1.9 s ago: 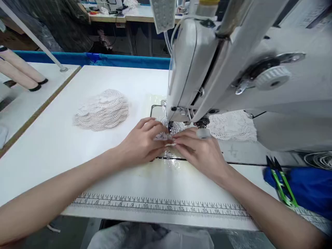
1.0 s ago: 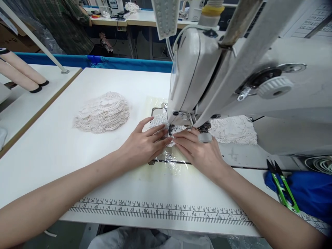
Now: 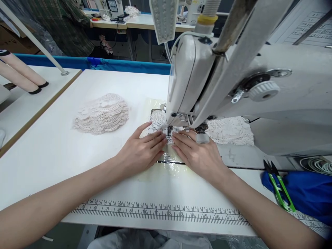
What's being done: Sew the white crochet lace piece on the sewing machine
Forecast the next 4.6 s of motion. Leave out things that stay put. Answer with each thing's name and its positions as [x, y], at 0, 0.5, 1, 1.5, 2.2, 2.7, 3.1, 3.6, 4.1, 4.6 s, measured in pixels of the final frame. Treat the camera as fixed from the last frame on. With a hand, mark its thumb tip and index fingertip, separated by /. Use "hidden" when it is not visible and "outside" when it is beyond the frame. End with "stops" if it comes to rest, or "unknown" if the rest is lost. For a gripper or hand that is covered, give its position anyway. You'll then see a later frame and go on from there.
white crochet lace piece: [163, 125] [162, 123] [162, 120] [162, 117] [171, 152] [170, 154] [170, 154] [171, 151] [171, 143] [170, 151]
left hand: [164, 149]/[170, 142] [164, 145]/[170, 140] [164, 145]/[170, 137] [162, 141]/[166, 130] [166, 149]/[171, 139] [169, 155]/[171, 141] [170, 156]/[171, 140] [170, 154]/[170, 138] [164, 152]/[166, 152] [162, 156]/[171, 149]
right hand: [175, 145]/[174, 137] [174, 143]/[174, 134] [174, 142]/[173, 133] [174, 142]/[174, 134] [183, 143]/[175, 141] [176, 144]/[174, 137] [176, 144]/[174, 133] [175, 144]/[175, 131] [170, 166]/[172, 144] [188, 153]/[173, 152]

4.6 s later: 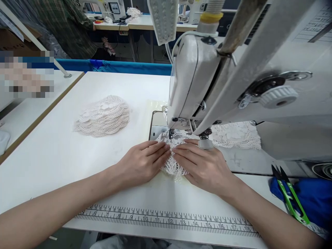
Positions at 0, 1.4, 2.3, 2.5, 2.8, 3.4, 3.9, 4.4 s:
white crochet lace piece: [172, 155] [170, 150] [169, 140] [170, 135] [167, 130] [166, 127] [164, 121] hidden
left hand: [164, 161]/[173, 153] [162, 150]/[170, 145] [167, 160]/[170, 151] [168, 158]/[171, 148] [168, 154]/[170, 142] [169, 154]/[169, 141] [167, 146]/[168, 134] [161, 159]/[174, 155]
right hand: [190, 158]/[174, 157] [185, 149]/[175, 150] [183, 152]/[174, 152] [184, 149]/[175, 147] [183, 147]/[174, 143] [185, 145]/[175, 143] [187, 144]/[177, 139] [192, 142]/[181, 141]

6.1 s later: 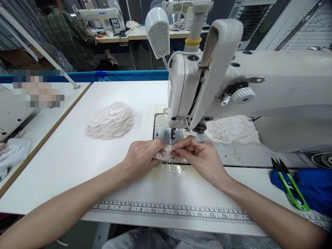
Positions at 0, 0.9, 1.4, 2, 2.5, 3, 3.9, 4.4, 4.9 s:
white crochet lace piece: [165, 154] [166, 159] [166, 166] [166, 163] [155, 150] [160, 147] [162, 142] [163, 140] [163, 138]
left hand: [160, 148]/[161, 152] [164, 156]/[169, 155] [164, 159]/[175, 155] [166, 159]/[166, 162] [168, 155]/[175, 155] [176, 161]/[177, 152] [172, 152]/[179, 143] [174, 156]/[176, 146] [174, 154]/[178, 145]
right hand: [175, 149]/[177, 150] [175, 156]/[173, 157] [181, 165]/[179, 174] [177, 155]/[173, 159] [177, 146]/[178, 152] [184, 148]/[175, 145] [190, 146]/[185, 147] [190, 145]/[184, 146] [189, 146]/[180, 143]

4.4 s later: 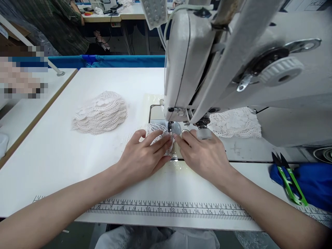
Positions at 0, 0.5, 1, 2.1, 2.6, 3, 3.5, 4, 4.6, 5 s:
white crochet lace piece: [158, 135] [158, 133] [160, 132] [170, 131] [168, 133] [161, 131] [161, 129] [161, 127] stops
left hand: [171, 152]/[173, 141] [171, 150]/[175, 140] [169, 149]/[173, 141] [162, 130]/[168, 135] [168, 143]/[170, 142] [166, 147]/[172, 141] [165, 144]/[172, 139] [164, 144]/[172, 140] [158, 138]/[170, 135] [163, 135]/[171, 137]
right hand: [188, 140]/[182, 141] [187, 141]/[177, 137] [188, 140]/[177, 135] [177, 131]/[179, 133] [179, 140]/[177, 142] [182, 140]/[177, 143] [184, 138]/[177, 140] [180, 140]/[174, 139] [178, 134]/[174, 135] [177, 135]/[174, 136]

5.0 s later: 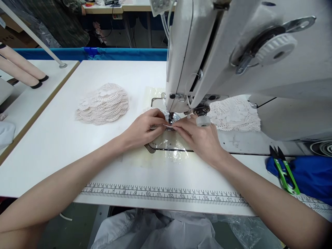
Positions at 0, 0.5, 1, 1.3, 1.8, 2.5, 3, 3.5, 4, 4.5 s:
white crochet lace piece: [165, 119] [160, 119] [158, 115] [158, 114] [158, 112] [158, 111] [158, 109] [160, 110] [170, 136] [175, 132]
left hand: [164, 125]/[172, 128] [166, 142]/[172, 134] [167, 139]/[174, 130] [166, 138]/[172, 129] [167, 139]/[172, 130] [169, 138]/[171, 124] [169, 139]/[171, 125] [158, 126]/[162, 120] [158, 130]/[169, 128] [161, 136]/[173, 133]
right hand: [177, 126]/[175, 127] [177, 136]/[174, 135] [177, 135]/[174, 129] [180, 133]/[173, 128] [183, 132]/[174, 128] [183, 130]/[174, 125] [183, 129]/[175, 125] [178, 137]/[167, 133] [171, 139]/[177, 139] [185, 129]/[178, 125]

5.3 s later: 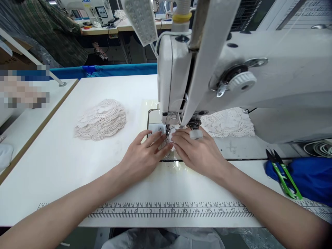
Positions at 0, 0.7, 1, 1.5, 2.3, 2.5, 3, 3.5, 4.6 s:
white crochet lace piece: [173, 137] [174, 135] [175, 133] [174, 132] [174, 130] [175, 130] [175, 129] [175, 128] [155, 168]
left hand: [161, 149]/[172, 144] [161, 151]/[170, 145] [161, 151]/[170, 145] [161, 149]/[169, 140] [159, 146]/[167, 138] [159, 145]/[167, 137] [159, 142]/[166, 132] [158, 140]/[165, 130] [157, 149]/[157, 151]
right hand: [179, 142]/[173, 140] [182, 147]/[172, 149] [181, 146]/[173, 147] [180, 144]/[172, 143] [180, 145]/[171, 142] [180, 144]/[171, 142] [181, 141]/[170, 138] [179, 141]/[170, 138] [167, 169]/[166, 159]

